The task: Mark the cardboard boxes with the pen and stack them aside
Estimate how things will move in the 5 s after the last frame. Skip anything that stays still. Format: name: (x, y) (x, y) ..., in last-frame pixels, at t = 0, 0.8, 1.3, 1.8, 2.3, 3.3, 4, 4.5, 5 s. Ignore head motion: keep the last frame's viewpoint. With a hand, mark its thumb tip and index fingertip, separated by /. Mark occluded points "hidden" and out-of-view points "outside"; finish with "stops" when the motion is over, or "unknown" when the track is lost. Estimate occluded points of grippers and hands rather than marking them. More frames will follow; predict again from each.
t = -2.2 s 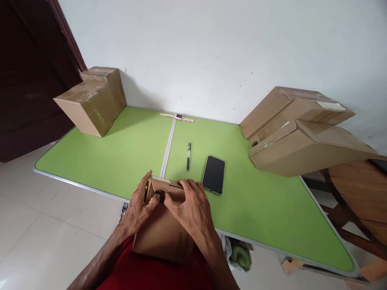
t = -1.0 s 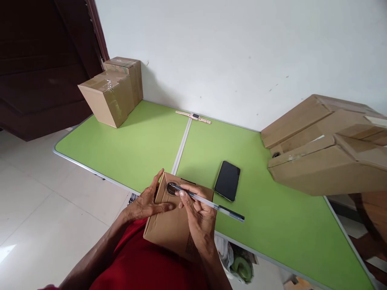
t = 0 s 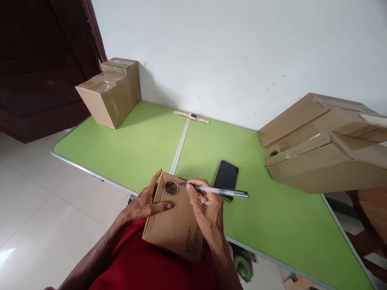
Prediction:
black and clear pen: (214, 190) (204, 158) stops
black smartphone: (226, 179) (226, 179) (229, 175) (234, 180) (240, 205) (217, 199) (235, 183) (230, 185) (230, 185)
small cardboard box with printed text and round hole: (176, 217) (177, 216) (177, 215) (178, 215) (183, 217) (183, 216) (188, 215) (189, 217) (143, 177)
left hand: (172, 204)/(160, 169) (172, 200)/(158, 168) (171, 199)/(158, 168) (170, 199)/(158, 168) (179, 198)/(169, 169) (179, 199)/(173, 174) (179, 197)/(172, 174) (179, 198)/(173, 174) (131, 175)/(114, 157)
right hand: (187, 185)/(185, 186) (197, 165)/(201, 165) (212, 180)/(233, 183) (226, 180)/(226, 181) (247, 207)/(217, 197) (240, 198)/(205, 194) (243, 177)/(236, 180) (244, 194)/(238, 196) unknown

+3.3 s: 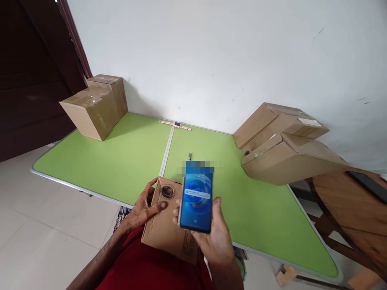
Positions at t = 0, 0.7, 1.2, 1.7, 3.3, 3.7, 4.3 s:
black smartphone: (197, 198) (216, 183) (213, 186) stops
small cardboard box with printed text and round hole: (171, 220) (176, 219) (175, 221) (121, 187) hidden hidden hidden
taped cardboard box with torn corner: (289, 160) (289, 160) (289, 160) (289, 160) (289, 160) (289, 160) (281, 163)
left hand: (165, 203)/(160, 180) (165, 201)/(159, 180) (166, 202)/(160, 180) (117, 184)/(101, 168) unknown
right hand: (215, 194)/(187, 195) (223, 177)/(217, 180) (223, 192)/(220, 195) unknown

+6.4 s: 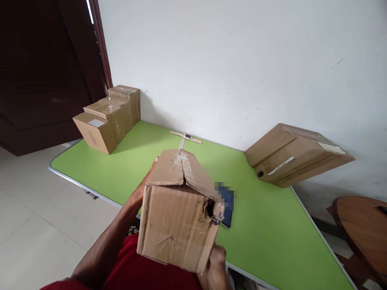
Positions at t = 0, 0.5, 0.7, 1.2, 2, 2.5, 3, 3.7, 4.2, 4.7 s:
black and clear pen: (198, 177) (198, 177) (198, 177) (198, 177) (198, 177) (198, 177) (220, 181) (224, 203) (244, 210) (195, 185)
taped cardboard box with torn corner: hidden hidden (164, 203) (166, 204) (160, 210) (163, 205) (161, 204) (172, 204) (171, 204) (165, 205)

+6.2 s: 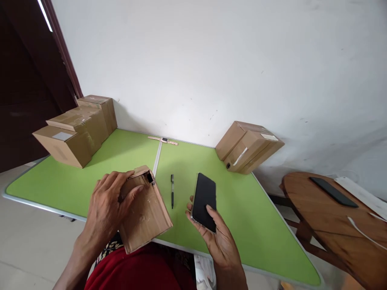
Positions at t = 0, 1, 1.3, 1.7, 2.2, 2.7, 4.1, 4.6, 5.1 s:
black smartphone: (204, 202) (154, 234) (160, 233) (203, 212) (193, 183) (192, 185) stops
taped cardboard box with torn corner: (144, 210) (121, 229) (125, 229) (141, 222) (144, 215) (139, 220) hidden (74, 183) (36, 174)
left hand: (138, 186)/(135, 175) (132, 191)/(136, 201) (133, 191)/(139, 198) (132, 189)/(139, 184) stops
right hand: (206, 206)/(201, 201) (181, 209)/(140, 233) (185, 211)/(142, 229) (220, 204)/(189, 205) (201, 180)/(190, 179) (201, 184)/(197, 187) unknown

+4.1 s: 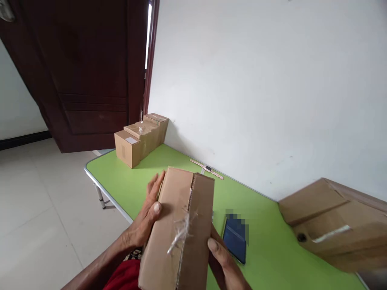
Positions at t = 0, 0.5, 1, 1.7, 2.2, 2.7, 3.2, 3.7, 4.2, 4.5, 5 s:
taped cardboard box with torn corner: hidden (141, 182) (115, 167) (114, 153) hidden hidden hidden (113, 150) stops
flat cardboard box with brown tape and white label: (345, 238) (345, 238) (345, 238) (345, 238) (345, 238) (362, 233) (343, 251) (261, 248) (208, 229) (203, 220) (198, 205)

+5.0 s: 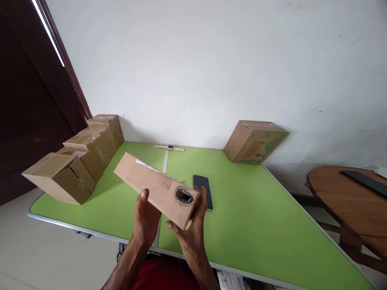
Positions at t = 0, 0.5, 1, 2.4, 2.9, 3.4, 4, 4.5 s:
black and clear pen: (185, 201) (185, 201) (185, 201) (185, 201) (185, 201) (185, 201) (210, 189) (198, 211)
flat cardboard box with brown tape and white label: (158, 190) (177, 225) (178, 241) (155, 236) (157, 236) (155, 239) (158, 242) (162, 246)
left hand: (146, 188)/(157, 176) (114, 201)/(149, 192) (167, 254)/(160, 200) (144, 199)/(143, 192) (148, 201)/(150, 194) (147, 202)/(152, 194) (157, 209)/(158, 193) (166, 223)/(159, 189)
right hand: (169, 221)/(201, 187) (232, 218)/(208, 181) (201, 217)/(192, 182) (149, 205)/(156, 186) (155, 206)/(159, 189) (180, 193)/(178, 192) (194, 186)/(195, 192) (174, 209)/(171, 206)

